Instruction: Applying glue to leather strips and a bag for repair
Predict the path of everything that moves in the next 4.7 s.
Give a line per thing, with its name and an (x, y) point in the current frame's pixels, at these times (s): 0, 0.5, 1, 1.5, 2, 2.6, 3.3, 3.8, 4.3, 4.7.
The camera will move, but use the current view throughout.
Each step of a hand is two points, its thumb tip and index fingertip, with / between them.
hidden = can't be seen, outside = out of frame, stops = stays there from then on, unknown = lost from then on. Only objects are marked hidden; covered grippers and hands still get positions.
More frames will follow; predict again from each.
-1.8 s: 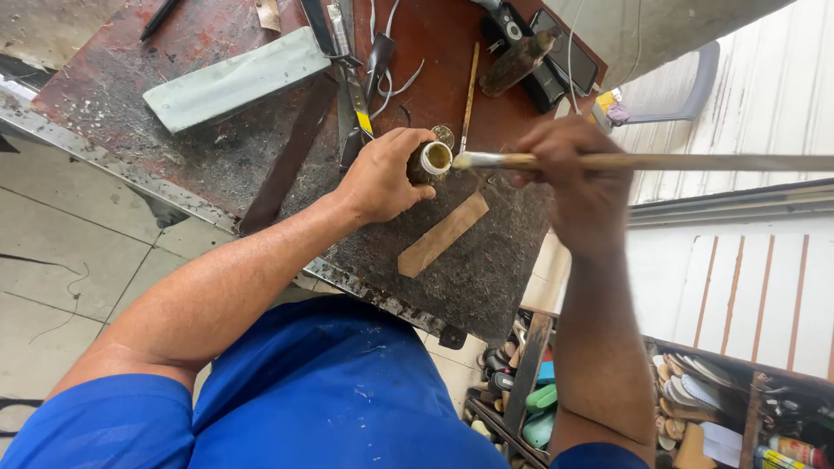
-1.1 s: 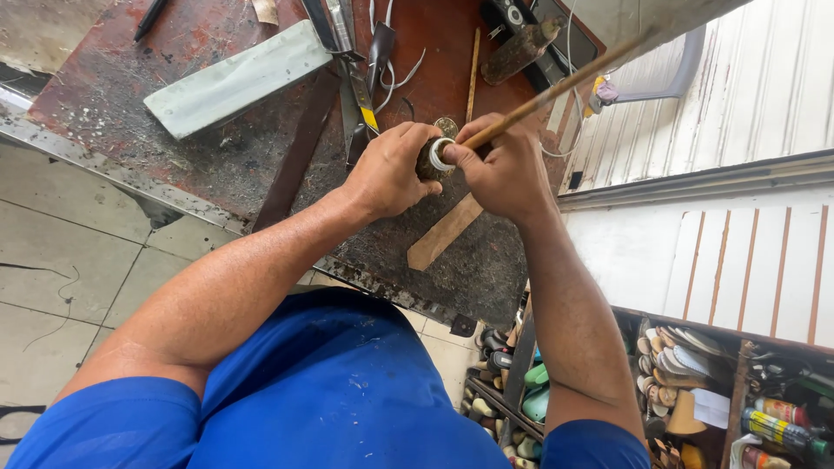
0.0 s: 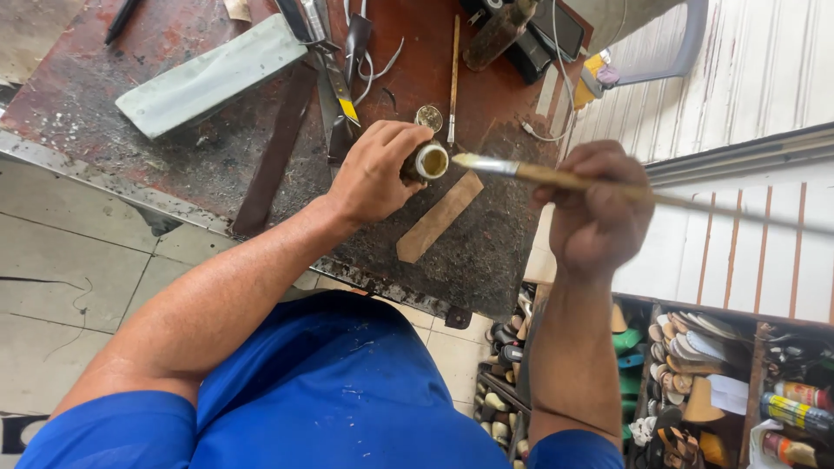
long wooden glue brush: (639, 194) (585, 310) (492, 223) (470, 242) (675, 243) (593, 262) (575, 258) (563, 254) (579, 251) (618, 199)
small glue jar: (426, 162) (417, 165) (427, 176) (424, 167) (415, 143) stops
left hand: (418, 185)/(430, 132) (415, 188)/(423, 137) (413, 182)/(430, 155) (407, 183)/(427, 148) (418, 174)/(403, 104) (419, 246)/(412, 251) (409, 251)/(408, 250) stops
right hand: (593, 188)/(585, 180) (492, 225)/(500, 227) (439, 171)/(439, 180) (426, 172)/(424, 177) (693, 238)/(679, 226) (481, 228)/(494, 225) (491, 201)/(494, 208) (486, 191)/(491, 196) (500, 198)/(504, 204) (502, 183)/(514, 185)

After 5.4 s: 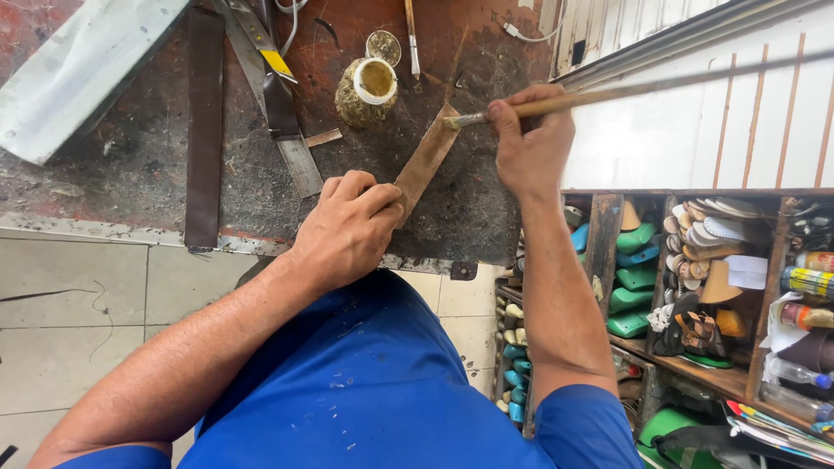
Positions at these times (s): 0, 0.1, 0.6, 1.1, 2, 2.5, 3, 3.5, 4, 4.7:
long wooden glue brush: (639, 89) (639, 115) (635, 120) (549, 219) (622, 109) (654, 214) (584, 319) (479, 234) (467, 231) (620, 311)
small glue jar: (366, 91) (366, 91) (366, 91) (366, 91) (366, 91) (366, 91) (376, 119) (383, 130) (385, 131) (369, 91)
left hand: (393, 219)/(396, 214) (393, 220)/(396, 215) (391, 220)/(395, 213) (392, 225)/(394, 220) (396, 258)/(393, 224) (390, 132)/(350, 29) (360, 140)/(363, 71) (367, 147)/(382, 85) (361, 148)/(382, 94) (376, 131)/(349, 54)
right hand: (499, 99)/(518, 99) (487, 127)/(499, 127) (484, 115)/(500, 118) (455, 151)/(461, 168) (515, 90)/(531, 96) (568, 174)/(564, 173) (454, 202)/(469, 215) (409, 162)/(404, 171) (407, 158)/(404, 171) (545, 243)/(537, 251)

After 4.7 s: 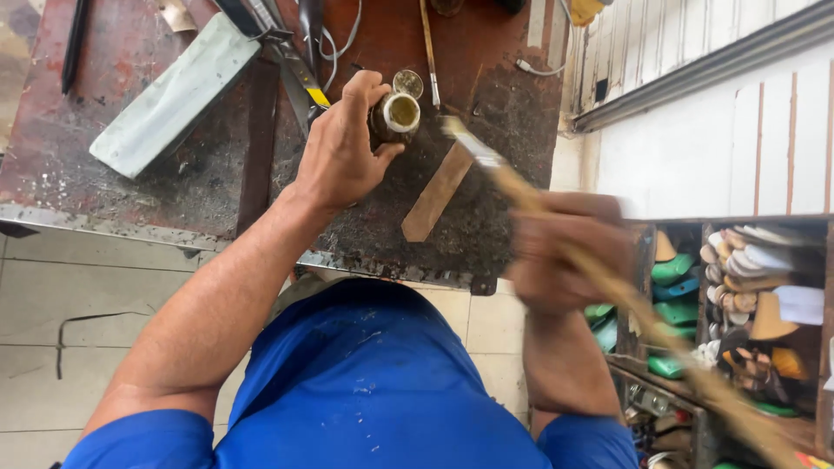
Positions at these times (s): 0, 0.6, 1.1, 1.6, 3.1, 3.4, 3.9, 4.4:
long wooden glue brush: (612, 287) (597, 164) (595, 225) (613, 181) (537, 325) (510, 369) (581, 255) (607, 183)
left hand: (399, 152)/(376, 85) (387, 179)/(399, 163) (408, 264)/(406, 250) (407, 270)/(402, 256) (372, 254)/(373, 263) (372, 252)/(369, 259) (381, 250)/(375, 258) (381, 256)/(375, 265)
right hand: (542, 227)/(535, 236) (461, 197)/(476, 186) (452, 196)/(463, 204) (475, 168)/(487, 171) (419, 275)/(427, 285) (400, 258)/(406, 269) (453, 216)/(468, 224) (478, 177)/(498, 183)

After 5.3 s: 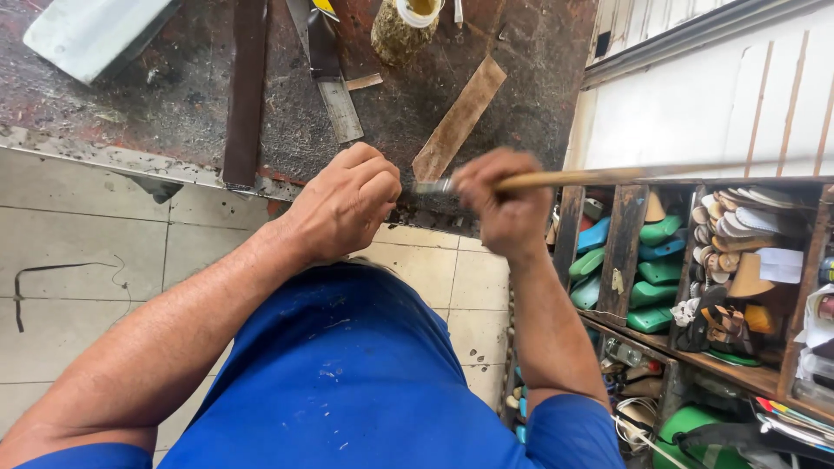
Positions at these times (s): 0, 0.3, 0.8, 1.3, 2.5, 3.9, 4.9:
long wooden glue brush: (606, 175) (601, 174) (667, 280) (646, 292) (526, 148) (659, 121) (629, 155)
small glue jar: (405, 26) (405, 26) (405, 26) (420, 59) (426, 53) (403, 13) (403, 13)
left hand: (399, 198)/(386, 201) (400, 198)/(384, 201) (403, 186)/(395, 159) (413, 83)/(438, 5) (417, 70)/(442, 8) (418, 210)/(437, 186) (390, 194)/(393, 189)
right hand: (461, 178)/(475, 188) (466, 168)/(488, 173) (568, 228)/(553, 227) (570, 212)/(557, 205) (461, 81)/(464, 83) (487, 148)/(503, 146) (459, 178)/(477, 178)

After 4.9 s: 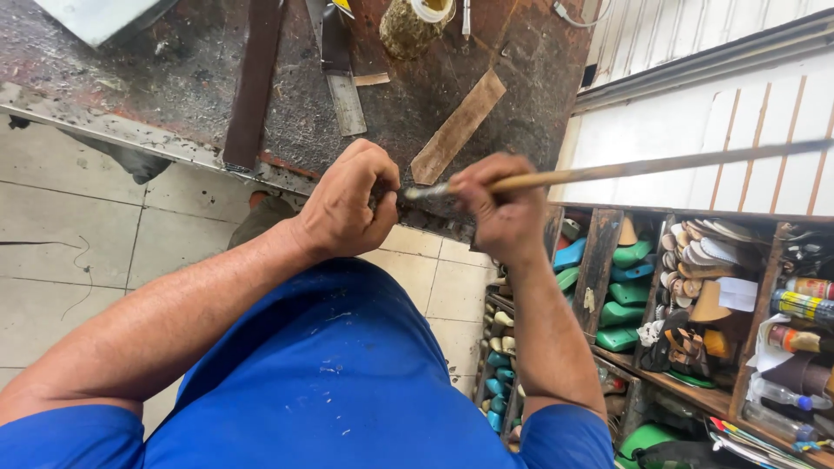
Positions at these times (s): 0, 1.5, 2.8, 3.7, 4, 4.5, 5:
long wooden glue brush: (619, 169) (651, 41) (653, 158) (697, 161) (698, 115) (625, 212) (583, 228)
left hand: (388, 189)/(393, 184) (377, 196)/(414, 186) (373, 200)/(403, 200) (379, 218)/(398, 209) (386, 208)/(402, 210) (453, 200)/(433, 138) (124, 141)/(150, 150)
right hand: (458, 179)/(475, 180) (534, 38)/(543, 48) (611, 64)/(611, 66) (579, 115)/(592, 122) (600, 66)/(605, 80) (560, 177)/(576, 182) (524, 210)/(528, 204)

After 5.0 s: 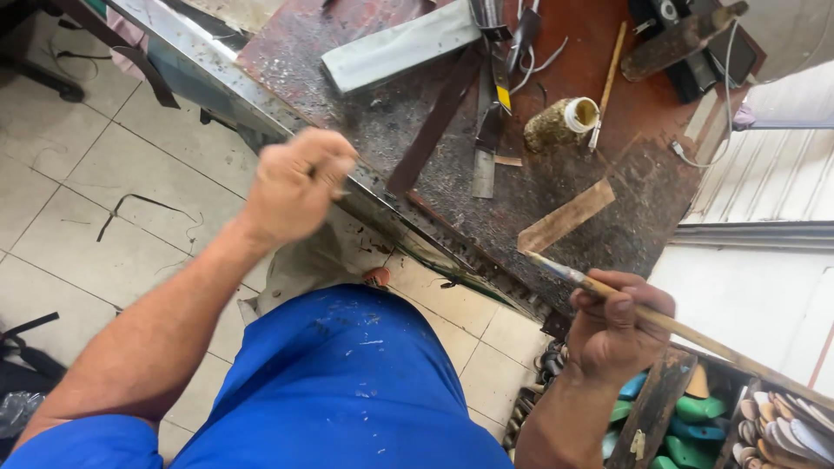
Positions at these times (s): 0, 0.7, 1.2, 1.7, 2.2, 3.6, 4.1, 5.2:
long wooden glue brush: (678, 328) (469, 187) (645, 128) outside outside outside (140, 16) outside
small glue jar: (560, 125) (560, 125) (560, 125) (467, 5) outside outside hidden hidden
long dark brown bag strap: (141, 63) (141, 63) (141, 63) (141, 63) (141, 63) (206, 59) (192, 138) (199, 108)
left hand: (343, 153)/(354, 164) outside outside (296, 60)/outside outside (127, 65)/(126, 46) (104, 117)/(92, 108) (92, 104)/(103, 110)
right hand: (622, 296)/(625, 293) (434, 170)/(454, 164) (585, 140)/(614, 120) (478, 1)/outside outside outside (134, 24)/(149, 5) (4, 199)/(9, 200)

